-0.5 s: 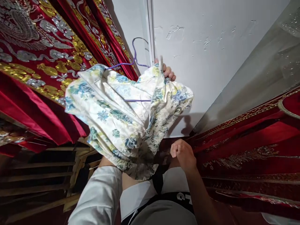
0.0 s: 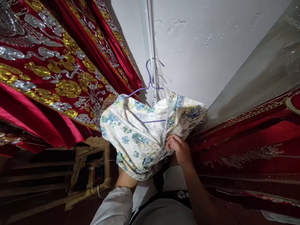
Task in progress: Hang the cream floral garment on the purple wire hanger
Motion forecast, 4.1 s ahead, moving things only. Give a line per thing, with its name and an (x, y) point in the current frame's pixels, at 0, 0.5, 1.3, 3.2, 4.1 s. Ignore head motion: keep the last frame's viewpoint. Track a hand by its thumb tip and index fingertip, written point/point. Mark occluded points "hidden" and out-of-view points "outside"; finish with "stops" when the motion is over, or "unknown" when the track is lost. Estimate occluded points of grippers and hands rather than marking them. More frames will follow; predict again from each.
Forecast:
cream floral garment: (148, 133) (145, 128) (149, 124) (161, 114) (154, 153)
right hand: (170, 138)/(167, 143) (157, 139)/(158, 147) (160, 141)/(162, 147) (156, 134)/(157, 141) (154, 143)/(151, 145)

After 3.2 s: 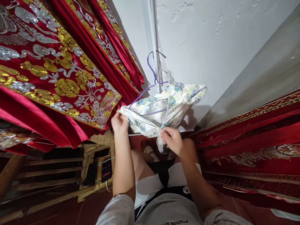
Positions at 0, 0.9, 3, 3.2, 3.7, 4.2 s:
cream floral garment: (165, 111) (160, 152) (160, 132) (157, 127) (158, 125) (153, 126)
left hand: (116, 106)/(123, 110) (163, 136)/(166, 129) (137, 135)/(135, 138) (131, 119)/(128, 124) (127, 115)/(123, 122) (115, 110)/(115, 114)
right hand: (160, 132)/(162, 140) (159, 142)/(156, 143) (177, 110)/(179, 111) (183, 110)/(189, 113) (181, 110)/(189, 114) (177, 114)/(177, 116)

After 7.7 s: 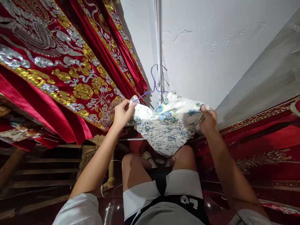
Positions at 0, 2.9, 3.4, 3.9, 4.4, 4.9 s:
cream floral garment: (168, 124) (155, 123) (152, 127) (156, 124) (159, 119) (163, 124)
purple wire hanger: (155, 92) hidden hidden (164, 92) stops
right hand: (206, 103)/(198, 105) (174, 148)/(166, 150) (167, 145)/(164, 150) (162, 135)/(164, 137) (159, 143)/(162, 150) (166, 100)/(164, 107)

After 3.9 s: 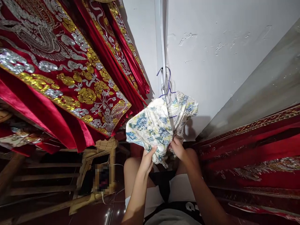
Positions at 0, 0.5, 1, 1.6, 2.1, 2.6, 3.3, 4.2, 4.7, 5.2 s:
cream floral garment: (159, 126) (162, 122) (167, 127) (169, 127) (165, 116) (165, 138) (165, 164) (156, 143) (163, 134) (164, 139)
left hand: (156, 145)/(154, 139) (165, 148)/(163, 143) (174, 146)/(173, 150) (169, 110)/(169, 112) (123, 102)/(124, 103) (144, 129)/(144, 130) (164, 140)/(165, 140) (140, 144)/(134, 152) (136, 121)/(138, 120) (136, 131)/(136, 134)
right hand: (166, 138)/(167, 140) (164, 147)/(167, 154) (172, 103)/(169, 110) (171, 112)/(170, 120) (171, 128)/(172, 135) (171, 143)/(174, 150) unknown

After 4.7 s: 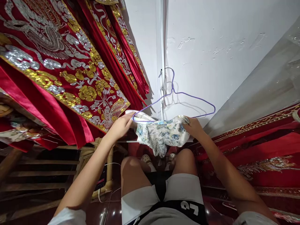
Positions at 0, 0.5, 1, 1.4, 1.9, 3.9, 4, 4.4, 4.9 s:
cream floral garment: (160, 134) (161, 138) (160, 140) (169, 132) (170, 129) (156, 132) (156, 130) (154, 127) (156, 121)
purple wire hanger: (173, 96) (173, 96) (171, 98) (165, 97) (163, 96) (159, 97) stops
left hand: (134, 120)/(137, 119) (134, 129)/(134, 133) (146, 109)/(149, 106) (139, 106)/(141, 105) (137, 107)/(138, 108) unknown
right hand: (183, 125)/(184, 126) (184, 125)/(182, 125) (182, 131)/(176, 129) (199, 115)/(198, 114) (199, 111)/(189, 116) (168, 144)/(169, 155) (166, 145)/(167, 155) (161, 151)/(162, 157) (162, 151)/(163, 157)

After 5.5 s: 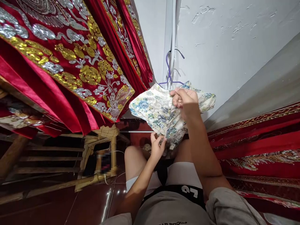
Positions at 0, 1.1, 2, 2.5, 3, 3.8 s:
cream floral garment: (166, 114) (162, 113) (164, 142) (159, 134) (162, 134) (166, 127)
purple wire hanger: (169, 82) (169, 82) (169, 82) (169, 82) (169, 82) (178, 85)
left hand: (164, 139)/(164, 139) (122, 104)/(125, 104) (169, 126)/(171, 125) (145, 131)/(148, 133) (141, 132)/(140, 129) (149, 102)/(149, 99)
right hand: (174, 88)/(171, 97) (167, 128)/(167, 134) (161, 143)/(159, 139) (172, 102)/(170, 95) (185, 114)/(190, 117) (192, 111)/(190, 108)

